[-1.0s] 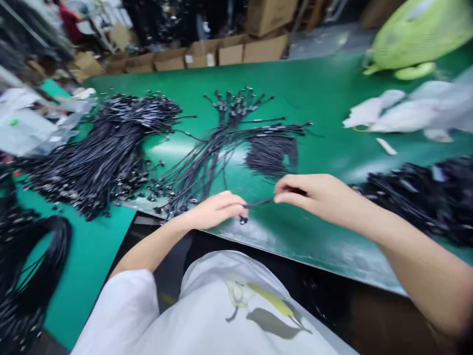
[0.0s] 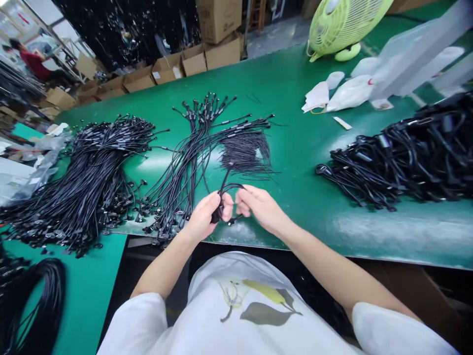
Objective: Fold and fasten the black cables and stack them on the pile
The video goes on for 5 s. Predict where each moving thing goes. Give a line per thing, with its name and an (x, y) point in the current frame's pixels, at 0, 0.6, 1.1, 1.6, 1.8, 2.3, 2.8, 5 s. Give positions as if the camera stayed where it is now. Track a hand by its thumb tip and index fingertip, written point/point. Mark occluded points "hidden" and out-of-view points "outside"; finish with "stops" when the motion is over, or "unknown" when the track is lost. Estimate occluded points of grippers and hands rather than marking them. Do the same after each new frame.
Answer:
black cable: (225, 191) (247, 200) (246, 213) (252, 211) (251, 209) (230, 196) (238, 198) (262, 194)
black twist tie: hidden hidden hidden hidden hidden (286, 169) (275, 192) hidden
left hand: (222, 196)/(232, 206) (247, 210)/(249, 210) (251, 211)/(256, 224) (254, 211)/(258, 220) (252, 208)/(262, 217) (234, 197)/(234, 207) (241, 202)/(245, 201) unknown
right hand: (239, 187)/(239, 194) (241, 179)/(246, 181) (242, 180)/(243, 179) (242, 181)/(244, 183) (241, 180)/(243, 183) (285, 165)/(284, 169) (275, 193)/(278, 195) (258, 212)/(264, 215)

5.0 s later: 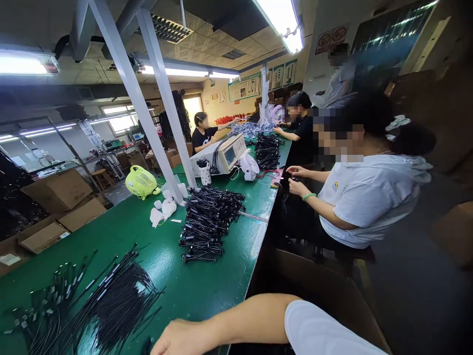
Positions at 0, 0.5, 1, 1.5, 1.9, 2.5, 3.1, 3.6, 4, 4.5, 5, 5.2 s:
black cable: (146, 347) outside outside outside outside (190, 211) hidden hidden hidden hidden hidden hidden
right hand: outside outside outside outside/(149, 354) outside (192, 216)/(195, 216) (169, 274)/(164, 271) outside outside (35, 318)/(44, 315) (85, 297)/(100, 286) outside

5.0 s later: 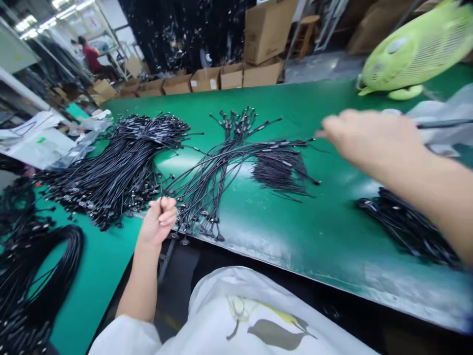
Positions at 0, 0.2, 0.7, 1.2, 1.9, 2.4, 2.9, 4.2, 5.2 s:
black cable: (248, 150) (252, 232) (255, 212) (242, 192) (253, 192) (283, 208) (278, 220) (308, 234) (289, 234)
left hand: (166, 199)/(170, 209) (235, 220)/(238, 208) (235, 219)/(240, 222) (220, 201)/(224, 201) (226, 194)/(229, 195) (267, 209)/(267, 215) (288, 236)/(277, 236) (287, 243)/(281, 251) (285, 234)/(277, 247)
right hand: (315, 140)/(320, 143) (272, 228)/(277, 234) (313, 212)/(307, 211) (321, 214)/(315, 206) (315, 238)/(309, 233) (283, 209)/(281, 208) (290, 205)/(276, 207) (291, 253)/(277, 239) (285, 236)/(280, 234)

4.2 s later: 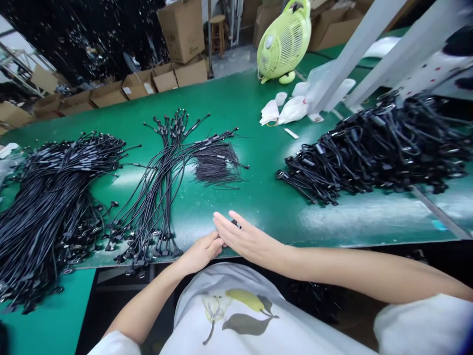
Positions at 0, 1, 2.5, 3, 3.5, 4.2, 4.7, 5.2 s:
black cable: (234, 225) (221, 231) hidden hidden (206, 235) (222, 227) (236, 217) (231, 214)
left hand: (225, 237)/(226, 244) (222, 229)/(222, 241) (217, 226)/(210, 228) unknown
right hand: (232, 244)/(221, 234) (225, 229)/(222, 228) unknown

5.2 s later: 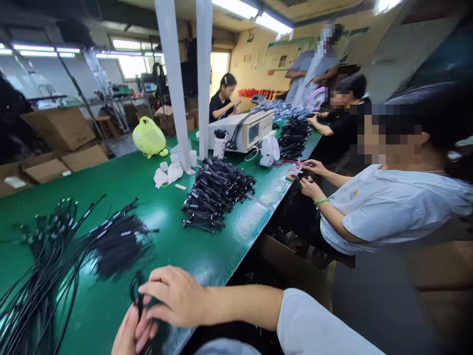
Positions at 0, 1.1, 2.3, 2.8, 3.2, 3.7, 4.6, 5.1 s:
black cable: (140, 301) (225, 172) hidden hidden hidden hidden hidden hidden
black cable: (97, 245) (97, 245) (97, 245) (97, 245) (90, 247) outside (110, 298) (100, 280)
right hand: (147, 307)/(144, 283) (223, 171)/(228, 163) (153, 234)/(157, 233) (105, 300)/(107, 299) (64, 270)/(62, 261) outside (133, 267)/(143, 253) (156, 266)/(149, 262)

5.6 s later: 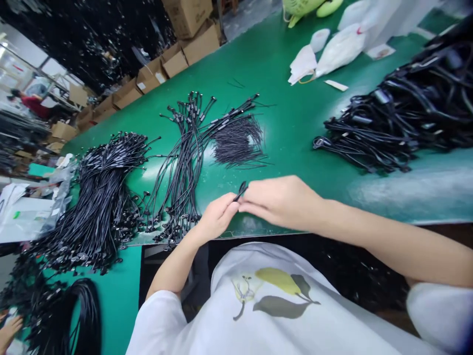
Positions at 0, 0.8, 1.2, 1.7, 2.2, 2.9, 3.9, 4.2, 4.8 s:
black cable: (241, 192) (216, 177) (235, 184) (238, 204) (253, 222) (262, 225) (248, 242) (256, 235) (258, 233)
left hand: (241, 203)/(246, 209) (193, 184)/(200, 181) (226, 196)/(234, 202) (245, 211)/(246, 218) (252, 211)/(267, 226) (262, 220)/(269, 234) (260, 232)/(259, 244) (258, 236)/(254, 245) (249, 234)/(249, 237)
right hand: (240, 206)/(249, 208) (264, 200)/(270, 207) (237, 181)/(240, 180) (237, 184)/(236, 190) (241, 182)/(241, 190) (247, 181)/(247, 193) (259, 229)/(267, 238) (260, 230)/(267, 235) (259, 236)/(264, 234)

